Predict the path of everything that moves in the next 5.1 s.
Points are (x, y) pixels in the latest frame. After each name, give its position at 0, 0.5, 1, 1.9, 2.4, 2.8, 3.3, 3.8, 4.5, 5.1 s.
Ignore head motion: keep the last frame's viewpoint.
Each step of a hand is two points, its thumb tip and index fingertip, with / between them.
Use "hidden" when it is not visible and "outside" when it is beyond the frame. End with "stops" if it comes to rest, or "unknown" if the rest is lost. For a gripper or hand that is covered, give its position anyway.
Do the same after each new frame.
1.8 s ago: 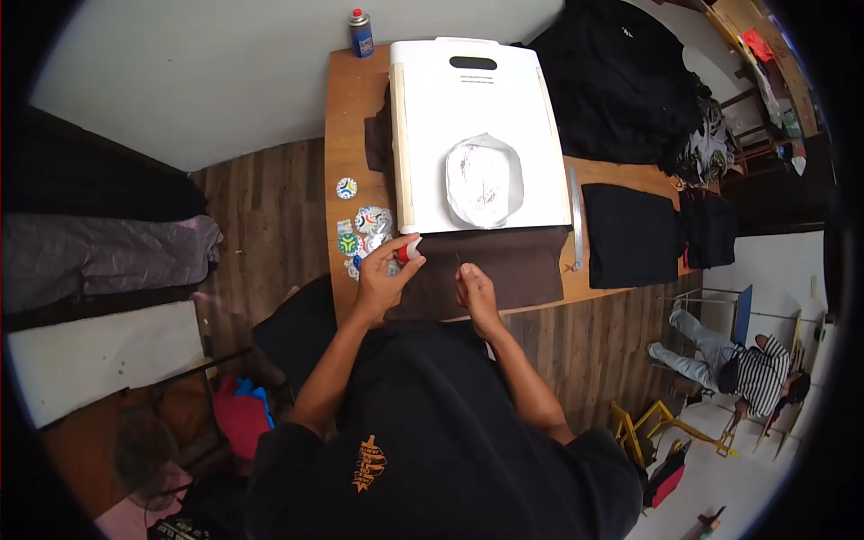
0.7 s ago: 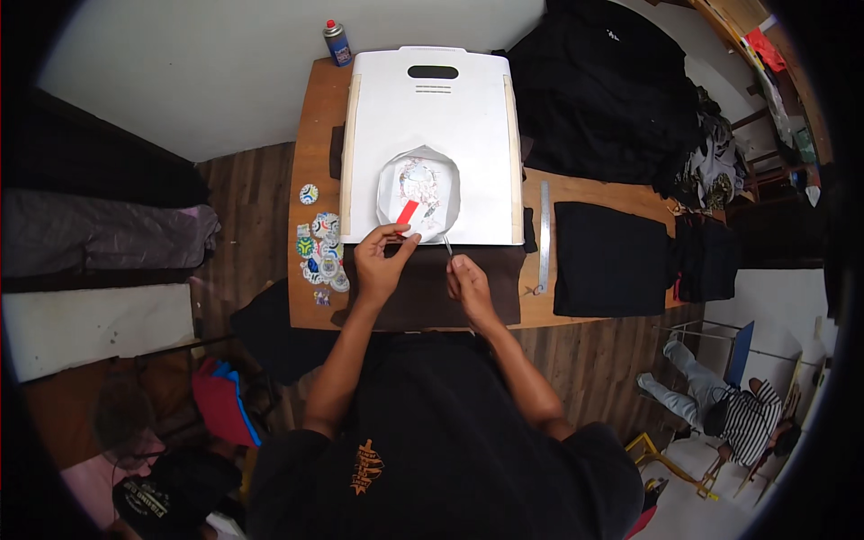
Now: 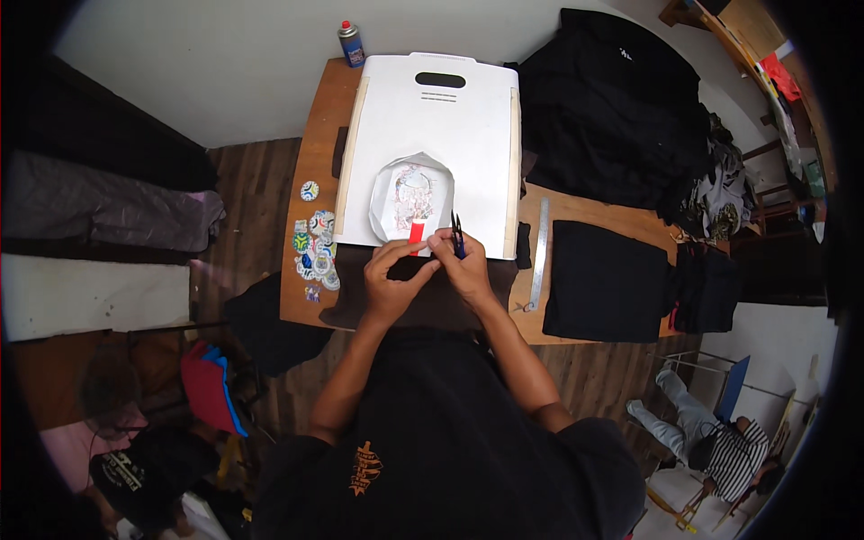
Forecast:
red and white patch: (423, 238) (418, 245) (410, 231) (426, 249) (428, 251) stops
small dark thread snips: (458, 236) (459, 235) (442, 252) (440, 252) (441, 251) stops
left hand: (422, 255)/(416, 240) (409, 251)/(409, 233) (406, 240)/(401, 217) (414, 245)/(409, 222) stops
right hand: (425, 234)/(424, 234) (434, 231)/(430, 236) (447, 257)/(426, 268) (444, 254)/(424, 265) unknown

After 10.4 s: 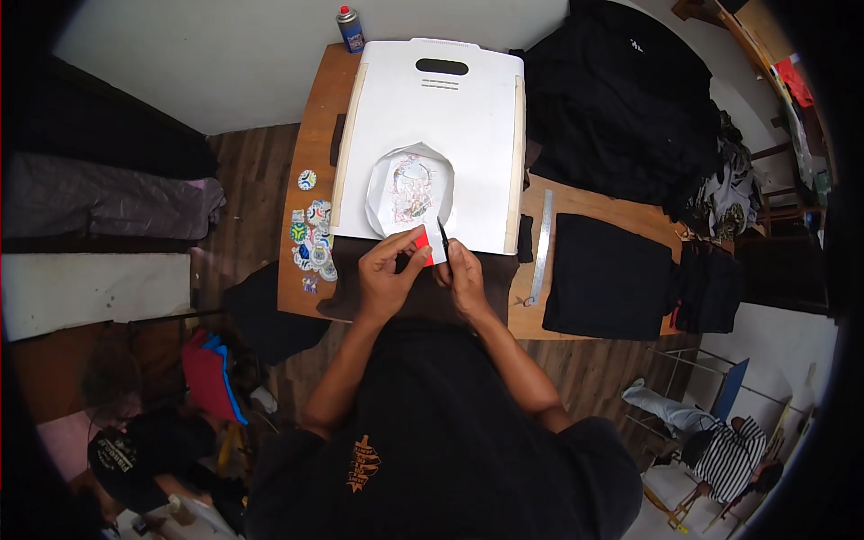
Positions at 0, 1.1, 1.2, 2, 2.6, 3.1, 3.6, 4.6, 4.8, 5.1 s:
red and white patch: (429, 246) (413, 232) (411, 231) (416, 226) (419, 226) (416, 227) (414, 227) (419, 229) stops
left hand: (419, 250)/(414, 222) (405, 235)/(398, 209) (404, 234)/(397, 207) (412, 229)/(405, 201) stops
right hand: (450, 239)/(428, 252) (442, 250)/(425, 266) stops

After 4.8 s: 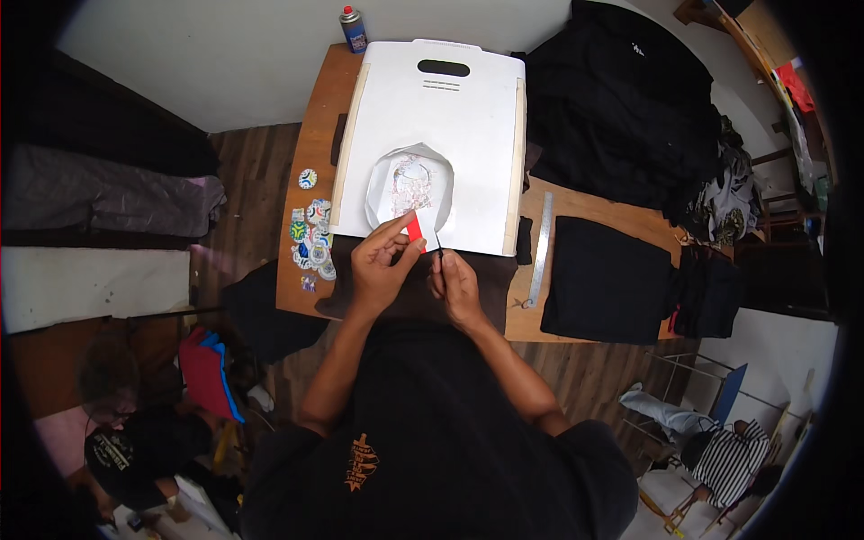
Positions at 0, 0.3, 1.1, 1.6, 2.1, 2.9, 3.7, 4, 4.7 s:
red and white patch: (422, 231) (423, 232) (424, 236) (424, 239) (408, 226) (415, 224) (418, 225) (414, 225) (405, 226)

